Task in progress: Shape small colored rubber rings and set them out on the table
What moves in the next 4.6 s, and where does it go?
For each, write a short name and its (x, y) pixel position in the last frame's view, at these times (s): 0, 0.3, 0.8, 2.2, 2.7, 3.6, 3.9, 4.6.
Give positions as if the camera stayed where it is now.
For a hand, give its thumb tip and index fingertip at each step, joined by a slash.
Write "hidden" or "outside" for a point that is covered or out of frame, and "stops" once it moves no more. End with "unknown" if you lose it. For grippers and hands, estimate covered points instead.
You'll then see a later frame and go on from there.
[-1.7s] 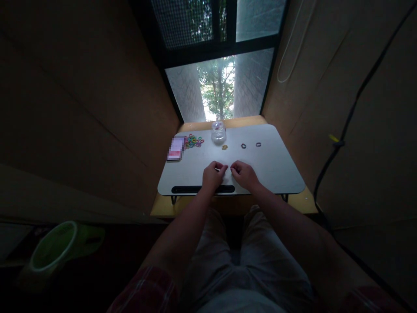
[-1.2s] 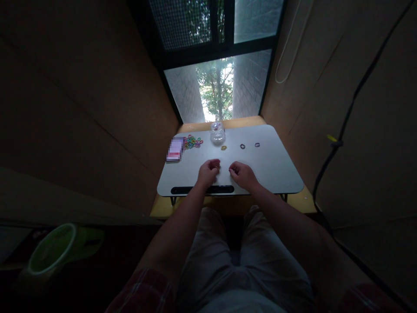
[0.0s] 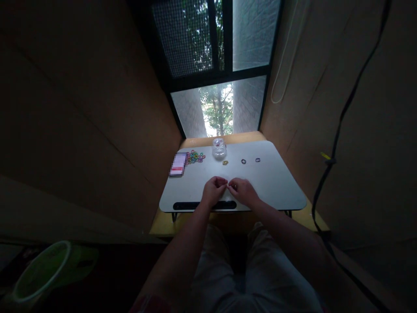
yellow rubber ring: (227, 183) (228, 184) (229, 184) (219, 166) (226, 162) stops
left hand: (228, 185)/(225, 182) (230, 187)/(227, 183) (229, 187)/(229, 185) (219, 168)/(219, 166) (226, 161)/(225, 161) (211, 166)/(203, 160) (210, 165)/(202, 159) (207, 165)/(199, 159)

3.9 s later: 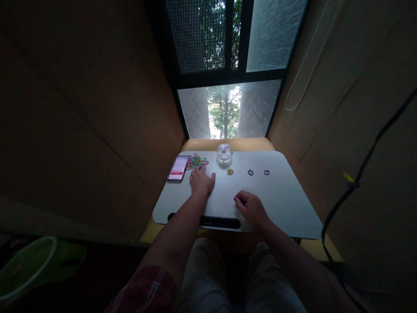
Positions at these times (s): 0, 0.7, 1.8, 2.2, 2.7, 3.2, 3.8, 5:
yellow rubber ring: hidden hidden (216, 181) (234, 193) (236, 194) stops
left hand: (213, 174)/(205, 166) (210, 173)/(202, 165) (216, 183)/(215, 183) (231, 194)/(232, 194) (235, 197)/(234, 196) (235, 198)/(235, 200) stops
right hand: (236, 199)/(237, 203) (237, 199)/(237, 203) (237, 198)/(236, 200) (238, 198)/(234, 192) (238, 198)/(237, 200) stops

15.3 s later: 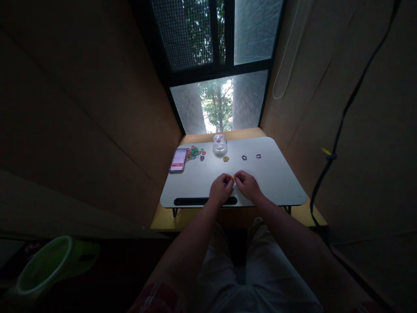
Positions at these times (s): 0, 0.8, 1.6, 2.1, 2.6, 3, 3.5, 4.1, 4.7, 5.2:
yellow rubber ring: (234, 177) (234, 177) (234, 177) (234, 178) (234, 179) (226, 170) (220, 157) (224, 158) stops
left hand: (233, 180)/(232, 181) (233, 181)/(232, 182) (232, 179)/(231, 179) (231, 180)/(232, 180) (232, 180)/(232, 181) (226, 171)/(225, 172) (219, 158)/(219, 158) (222, 160)/(224, 158) (223, 160)/(222, 157) (223, 164)/(223, 164)

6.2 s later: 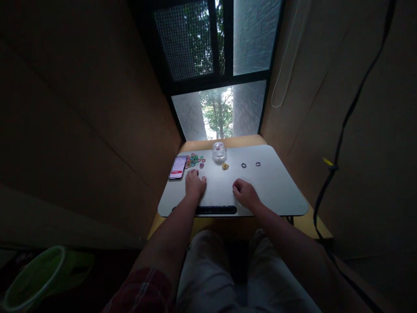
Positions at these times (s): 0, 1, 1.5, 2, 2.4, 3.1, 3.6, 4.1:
pink rubber ring: hidden hidden (189, 166) (194, 168) (209, 180) (230, 185) stops
left hand: (203, 177)/(199, 171) (201, 170)/(195, 165) (200, 170)/(192, 164) (196, 170)/(194, 168) (210, 181)/(208, 179) (229, 189)/(227, 185) (232, 189)/(229, 185) (229, 188)/(230, 187)

